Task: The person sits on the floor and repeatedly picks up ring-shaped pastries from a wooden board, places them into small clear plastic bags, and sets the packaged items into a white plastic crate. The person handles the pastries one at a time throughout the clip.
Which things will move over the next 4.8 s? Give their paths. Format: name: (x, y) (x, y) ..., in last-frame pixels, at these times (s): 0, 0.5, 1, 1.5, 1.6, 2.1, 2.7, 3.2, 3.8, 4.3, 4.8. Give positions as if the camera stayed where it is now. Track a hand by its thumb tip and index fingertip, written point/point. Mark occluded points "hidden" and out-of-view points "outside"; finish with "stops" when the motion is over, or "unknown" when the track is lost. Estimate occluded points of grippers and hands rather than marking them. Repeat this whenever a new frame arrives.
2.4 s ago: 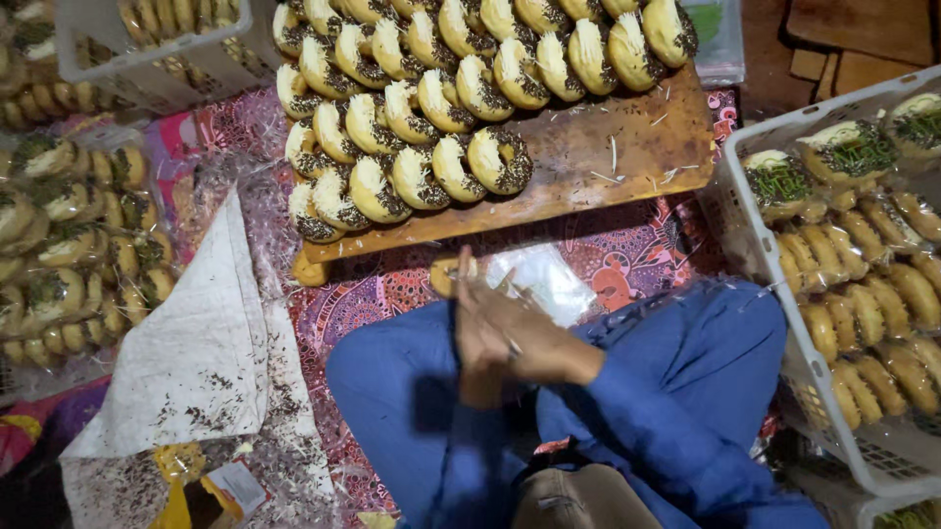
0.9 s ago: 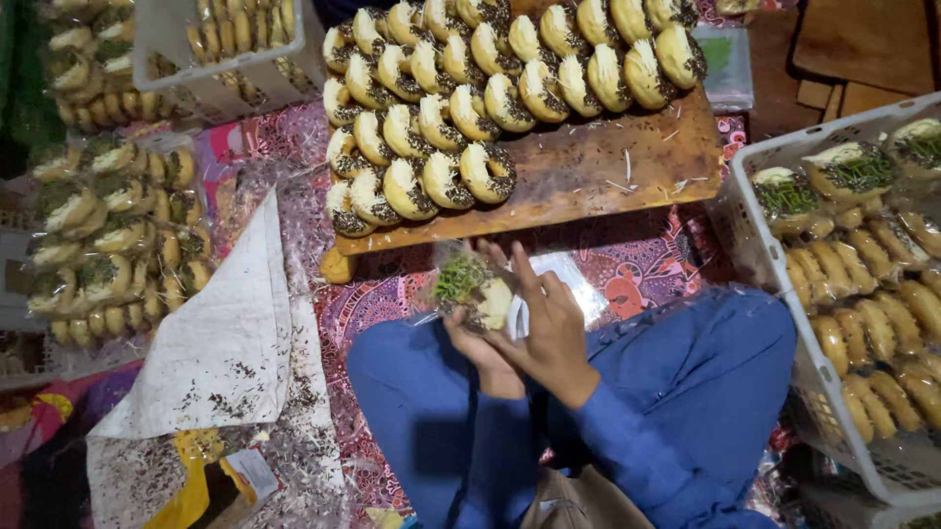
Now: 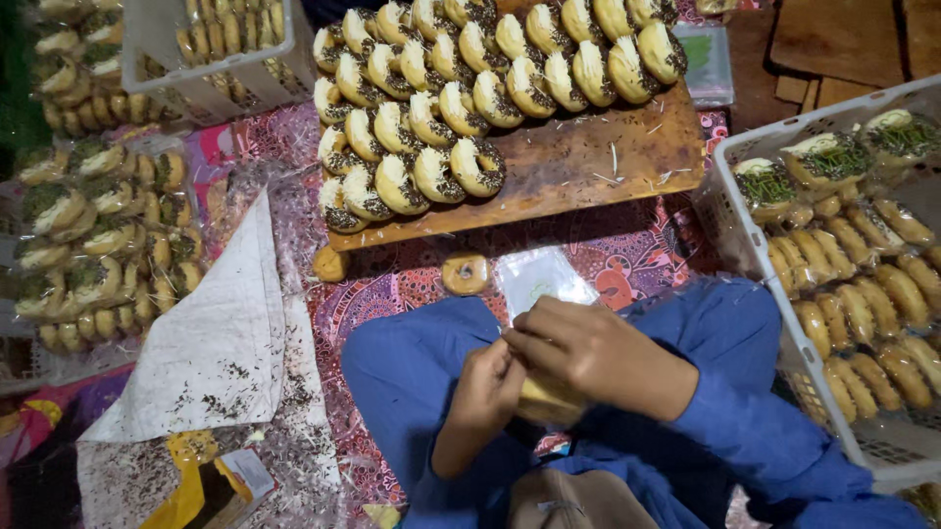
ring pastry with chocolate sprinkles: (548, 397) (465, 321) (464, 352) (428, 316) (454, 281) (473, 267) stops
ring pastry with chocolate sprinkles: (476, 166) (476, 166) (476, 166) (476, 166) (476, 166) (476, 166) (482, 158) (521, 157) (438, 282) (532, 399) (461, 352)
small clear bag with green print: (548, 394) (464, 320) (465, 353) (428, 319) (454, 284) (473, 269) stops
small clear bag with green print: hidden hidden hidden (533, 291) (522, 302) (536, 295) (405, 305) (409, 301) (437, 284) (534, 394) (462, 348)
left hand: (527, 359)/(539, 354) (467, 354)/(446, 324) (420, 310)/(422, 312) (396, 313)/(397, 329) (420, 280)/(419, 289) (545, 289)/(548, 279) (378, 295)/(393, 289) (366, 300)/(394, 276) (417, 297)/(420, 258) (501, 356)/(509, 366) (438, 341)/(452, 328)
right hand: (550, 371)/(526, 342) (504, 366)/(501, 310) (488, 288)/(487, 306) (508, 305)/(518, 296) (528, 293)/(528, 272) (557, 321)/(549, 307) (475, 193)/(513, 170) (517, 192)/(568, 124) (466, 330)/(449, 297) (510, 358)/(486, 330) (613, 246)/(617, 241)

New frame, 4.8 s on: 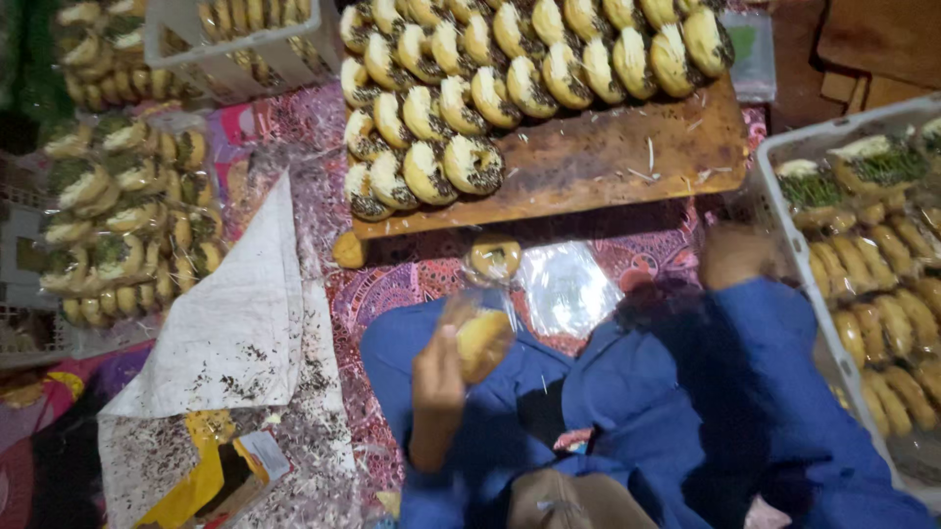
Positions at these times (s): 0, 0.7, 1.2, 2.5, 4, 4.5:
ring pastry with chocolate sprinkles: (482, 344) (471, 354) (419, 293) hidden hidden hidden
ring pastry with chocolate sprinkles: (473, 165) (473, 165) (473, 165) (473, 165) (516, 177) (460, 288)
small clear bag with green print: (481, 338) (473, 354) (423, 297) hidden hidden hidden
small clear bag with green print: hidden hidden hidden (526, 259) (424, 280) (457, 284)
left hand: (457, 331)/(470, 318) (426, 317)/(438, 321) (393, 318)/(393, 327) (483, 300)/(467, 259) (393, 282)/(410, 265) (430, 289)/(430, 256)
right hand: (634, 237)/(639, 231) (514, 291)/(503, 310) (465, 300)/(465, 312) (527, 311)/(530, 284) (506, 207)/(573, 128) (492, 332)/(488, 280)

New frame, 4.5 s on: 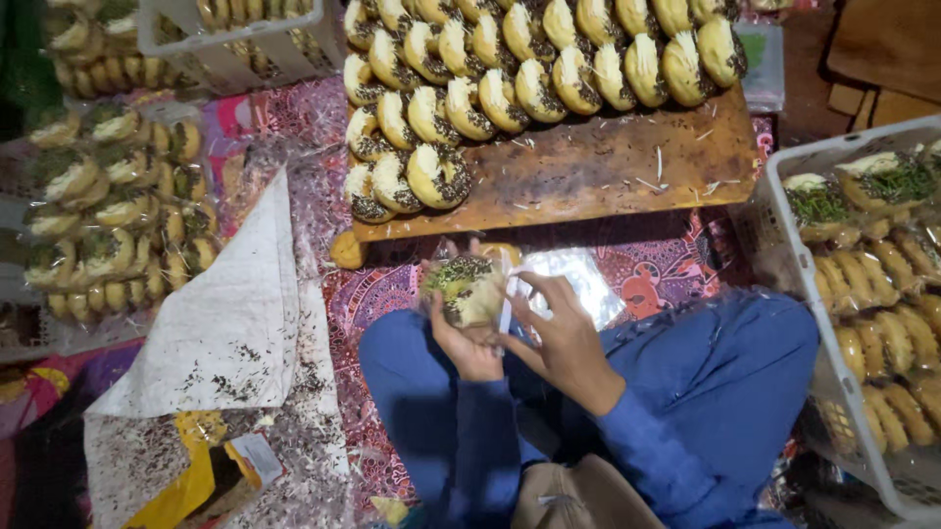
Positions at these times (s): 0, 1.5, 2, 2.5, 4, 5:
ring pastry with chocolate sprinkles: (497, 254) (497, 254) (497, 254) (497, 254) (497, 254) (900, 239)
ring pastry with chocolate sprinkles: hidden (493, 265) (493, 265) (493, 265) outside hidden
ring pastry with chocolate sprinkles: (468, 291) (552, 385) (511, 342) (453, 313) outside hidden
small clear bag with green print: (491, 255) (491, 255) (491, 255) (491, 255) (491, 255) (880, 242)
small clear bag with green print: hidden (493, 266) (493, 266) (493, 266) outside hidden
small clear bag with green print: (465, 287) (554, 376) (510, 339) (455, 314) outside hidden
left hand: (436, 290)/(436, 256) (531, 378)/(536, 351) (466, 347)/(445, 304) (413, 330)/(411, 330) (602, 298)/(579, 251) (667, 256)/(691, 232)
right hand: (500, 339)/(500, 286) (599, 310)/(589, 292) (508, 360)/(521, 310) (506, 305)/(499, 310) (936, 269)/outside outside

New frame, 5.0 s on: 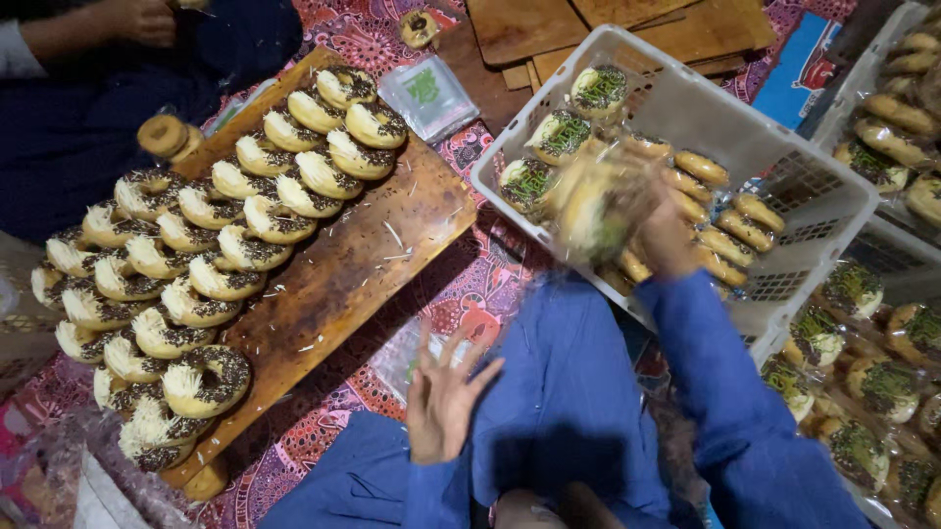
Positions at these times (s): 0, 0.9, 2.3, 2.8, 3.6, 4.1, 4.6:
ring pastry in clear bag: (600, 209) (575, 236) stops
ring pastry with chocolate sprinkles: (206, 381) (206, 381) (258, 358) (300, 314) outside outside outside
small clear bag with green print: (419, 360) (406, 382) outside (273, 471) outside outside outside
left hand: (412, 368)/(435, 315) (421, 403)/(392, 391) outside (228, 517)/(248, 468) outside/(217, 505) outside/(295, 487) outside
right hand: (614, 213)/(624, 170) (412, 389)/(400, 377) (257, 385)/(225, 308) (293, 352)/(283, 269) outside/(250, 482) outside outside

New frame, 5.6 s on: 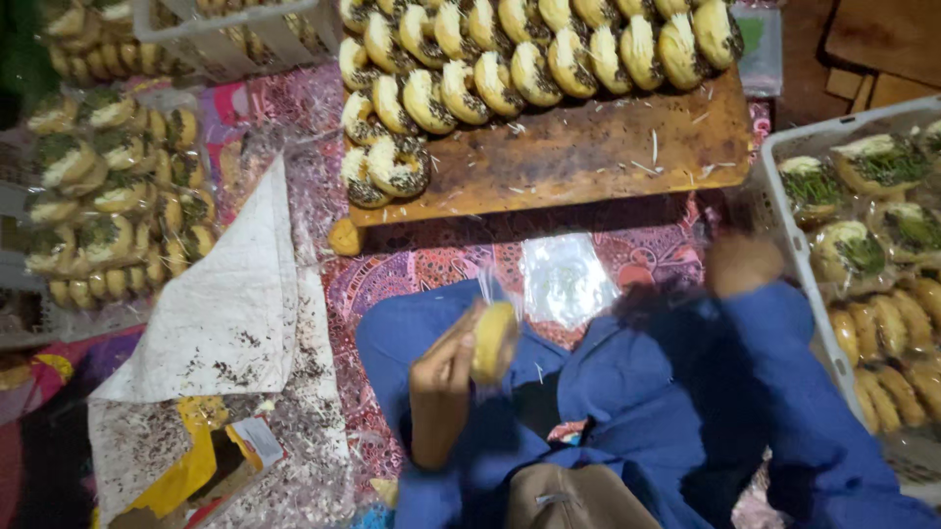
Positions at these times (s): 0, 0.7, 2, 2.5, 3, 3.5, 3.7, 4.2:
ring pastry with chocolate sprinkles: (493, 342) (492, 342) (481, 249) stops
ring pastry with chocolate sprinkles: (398, 165) (398, 165) (398, 165) (406, 156) (562, 126) (509, 249) (522, 250) (512, 270)
small clear bag with green print: (493, 335) (491, 340) (481, 249) stops
small clear bag with green print: hidden hidden (553, 239) (379, 299) (410, 270) (472, 254) (473, 267) (498, 263)
left hand: (470, 330)/(482, 307) (455, 297)/(453, 309) (557, 292)/(548, 269) (364, 301)/(375, 291) (378, 274)/(392, 263) (422, 262)/(437, 246) (432, 274)/(443, 248) (468, 285)/(466, 214)
right hand: (678, 242)/(680, 241) (519, 287)/(511, 299) (552, 290)/(552, 252) (400, 183)/(440, 119) (553, 175)/(612, 106) (524, 284)/(586, 193) (524, 288)/(596, 185) (518, 307)/(578, 188)

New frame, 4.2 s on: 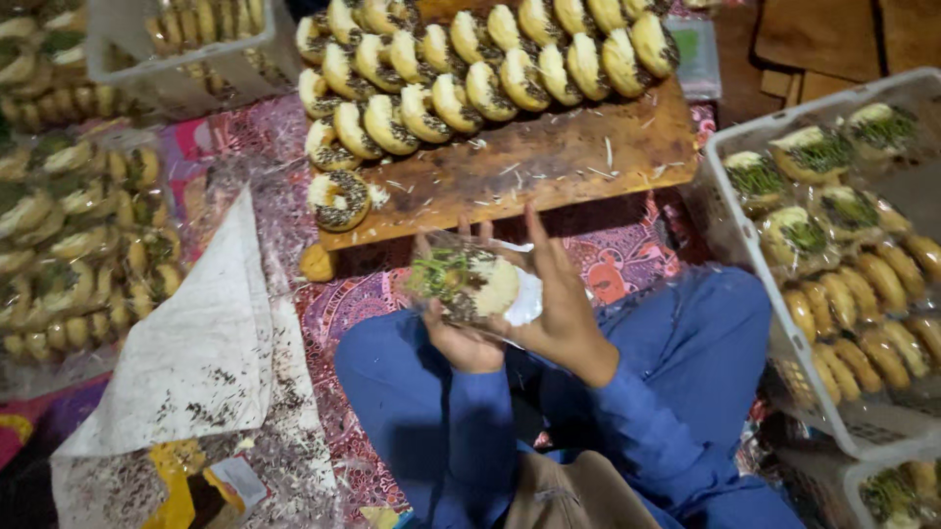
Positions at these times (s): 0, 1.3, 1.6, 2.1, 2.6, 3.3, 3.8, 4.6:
ring pastry with chocolate sprinkles: (453, 269) (453, 269) (453, 269) (453, 269) (453, 269) (662, 241) (878, 212) (922, 191)
ring pastry with chocolate sprinkles: (475, 285) (553, 413) (432, 316) (472, 384) (422, 337) (454, 274) (859, 226) hidden
small clear bag with green print: (453, 269) (453, 269) (453, 269) (453, 269) (453, 269) (663, 241) (879, 211) (922, 191)
small clear bag with green print: (463, 279) (557, 410) (432, 320) (473, 381) (425, 341) (455, 277) (852, 230) hidden
left hand: (436, 303)/(430, 236) (529, 399)/(526, 391) (426, 365)/(413, 339) (426, 342)/(447, 342) (396, 352)/(390, 361) (458, 278)/(448, 269) (692, 332)/(703, 296) (548, 349)/(545, 317)
right hand: (486, 321)/(529, 203) (564, 357)/(548, 338) (609, 293)/(626, 244) (479, 370)/(487, 354) (465, 333)/(464, 338) (466, 272)/(490, 243) (845, 251)/(886, 228) (575, 285)/(567, 267)

